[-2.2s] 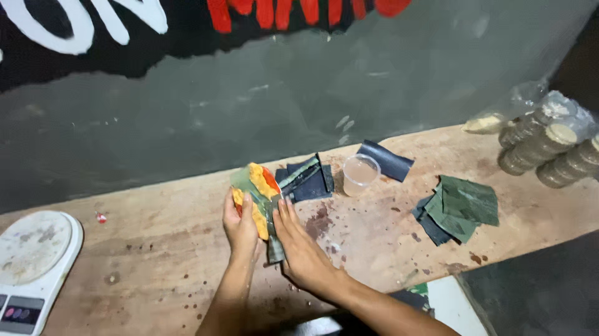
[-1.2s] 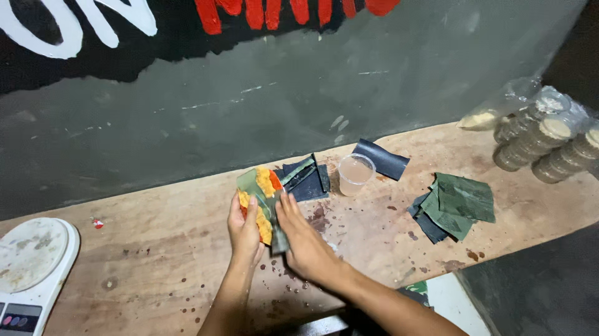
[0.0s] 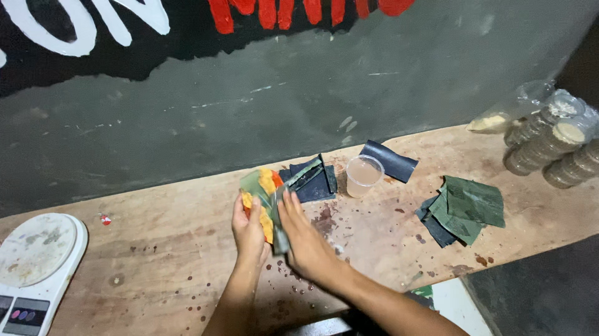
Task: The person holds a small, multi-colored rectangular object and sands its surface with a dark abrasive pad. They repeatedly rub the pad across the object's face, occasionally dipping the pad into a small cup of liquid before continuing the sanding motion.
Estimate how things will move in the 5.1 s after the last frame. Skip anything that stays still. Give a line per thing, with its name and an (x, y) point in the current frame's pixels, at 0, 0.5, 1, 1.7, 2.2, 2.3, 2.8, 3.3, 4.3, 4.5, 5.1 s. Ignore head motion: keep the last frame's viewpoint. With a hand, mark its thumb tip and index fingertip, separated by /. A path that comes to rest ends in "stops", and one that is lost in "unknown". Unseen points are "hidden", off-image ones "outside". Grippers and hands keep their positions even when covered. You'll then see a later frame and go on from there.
folded dark sandpaper pad: (282, 224) (291, 243) (290, 238) (284, 207) (294, 256) (289, 242) (287, 244) (276, 196) (284, 236) (290, 247) (288, 246)
left hand: (256, 200)/(251, 189) (260, 199)/(268, 188) (255, 198)/(267, 208) (264, 195)/(268, 206) (252, 196)/(262, 198) (255, 197)/(264, 202) (255, 199)/(265, 206) (258, 195)/(265, 208) (248, 197)/(258, 198) (250, 196)/(260, 196) (252, 195)/(260, 208)
right hand: (305, 240)/(280, 201) (310, 259)/(287, 221) (310, 258)/(285, 214) (307, 226)/(282, 186) (309, 273)/(289, 234) (299, 253)/(285, 219) (308, 255)/(285, 219) (298, 215)/(273, 175) (303, 246)/(280, 211) (308, 258)/(284, 223) (316, 260)/(285, 224)

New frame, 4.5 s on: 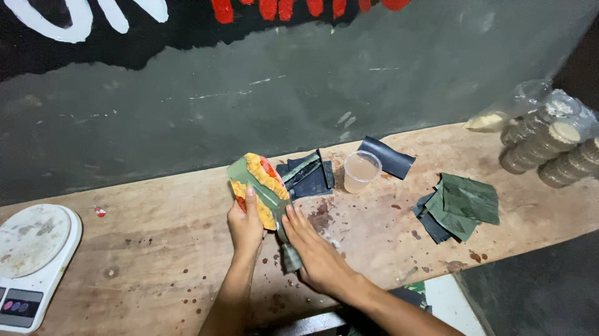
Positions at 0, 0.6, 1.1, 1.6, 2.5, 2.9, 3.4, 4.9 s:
green, yellow and red resin slab: (259, 189) (261, 191) (260, 192) (266, 193) (267, 196) (267, 196) (275, 205) (272, 198)
folded dark sandpaper pad: (288, 241) (287, 240) (278, 199) (288, 221) (282, 199) (288, 222) (282, 180) (288, 215)
left hand: (249, 189)/(258, 189) (251, 189)/(259, 201) (253, 187)/(260, 199) (259, 191)/(268, 197) (262, 189)/(268, 202) (259, 195)/(264, 207) (270, 191)/(275, 204) (267, 193)/(275, 194)
right hand: (306, 252)/(283, 217) (313, 254)/(283, 218) (299, 224)/(275, 181) (300, 231)/(282, 198) (302, 217)/(281, 178) (309, 242)/(285, 204) (298, 197)/(275, 163) (300, 225)/(286, 193)

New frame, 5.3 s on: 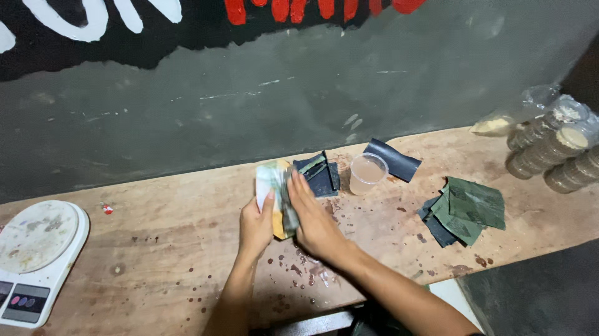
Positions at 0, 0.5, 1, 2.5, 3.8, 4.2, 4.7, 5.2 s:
folded dark sandpaper pad: (290, 202) (291, 208) (289, 237) (284, 213) (291, 232) (286, 184) (290, 222) (288, 208)
left hand: (271, 192)/(276, 207) (270, 193)/(273, 209) (261, 190)/(268, 196) (261, 190)/(269, 206) (271, 194)/(278, 201) (275, 193)/(276, 209) (269, 193)/(275, 205) (269, 190)/(275, 203)
right hand: (301, 212)/(288, 181) (312, 229)/(292, 188) (300, 247)/(286, 210) (305, 234)/(283, 192) (310, 245)/(291, 208) (303, 209)/(287, 166) (311, 239)/(291, 200) (309, 228)/(287, 186)

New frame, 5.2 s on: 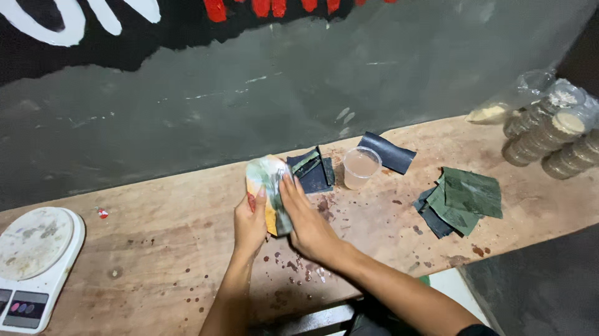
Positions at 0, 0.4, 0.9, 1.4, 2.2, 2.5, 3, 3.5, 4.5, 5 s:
green, yellow and red resin slab: (270, 194) (269, 193) (267, 193) (263, 189) (260, 188) (267, 192) (276, 199) (257, 189) (264, 192) (259, 194)
folded dark sandpaper pad: (284, 205) (282, 219) (281, 200) (279, 207) (281, 217) (289, 252) (286, 187) (289, 255) (364, 160) (354, 164)
left hand: (264, 189)/(270, 201) (262, 193)/(268, 205) (259, 190)/(270, 194) (258, 182)/(265, 200) (254, 187)/(262, 185) (255, 188)/(265, 189) (268, 187)/(271, 202) (244, 184)/(255, 188) (263, 194)/(261, 188) (264, 197)/(261, 187)
right hand: (305, 225)/(281, 184) (298, 229)/(282, 194) (301, 214)/(277, 178) (300, 231)/(278, 191) (303, 231)/(277, 191) (308, 263)/(278, 227) (305, 212)/(279, 168) (300, 272)/(278, 233) (357, 155)/(371, 165) (357, 170)/(362, 169)

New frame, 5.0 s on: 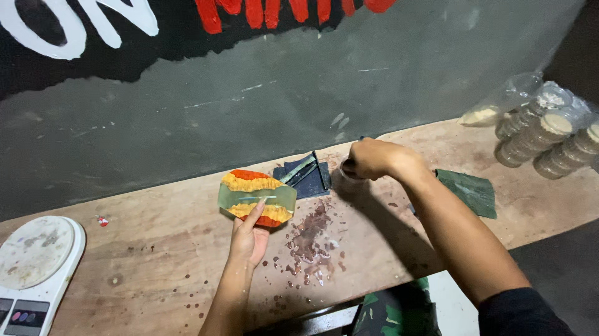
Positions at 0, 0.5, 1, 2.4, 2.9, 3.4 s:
folded dark sandpaper pad: (350, 167) (319, 175) (280, 233) (282, 238) (284, 196) (286, 202)
right hand: (354, 173)/(358, 172) (339, 191)/(320, 161) (299, 252)/(278, 209) (309, 261)/(283, 217) (298, 220)/(283, 182) (306, 218)/(285, 180)

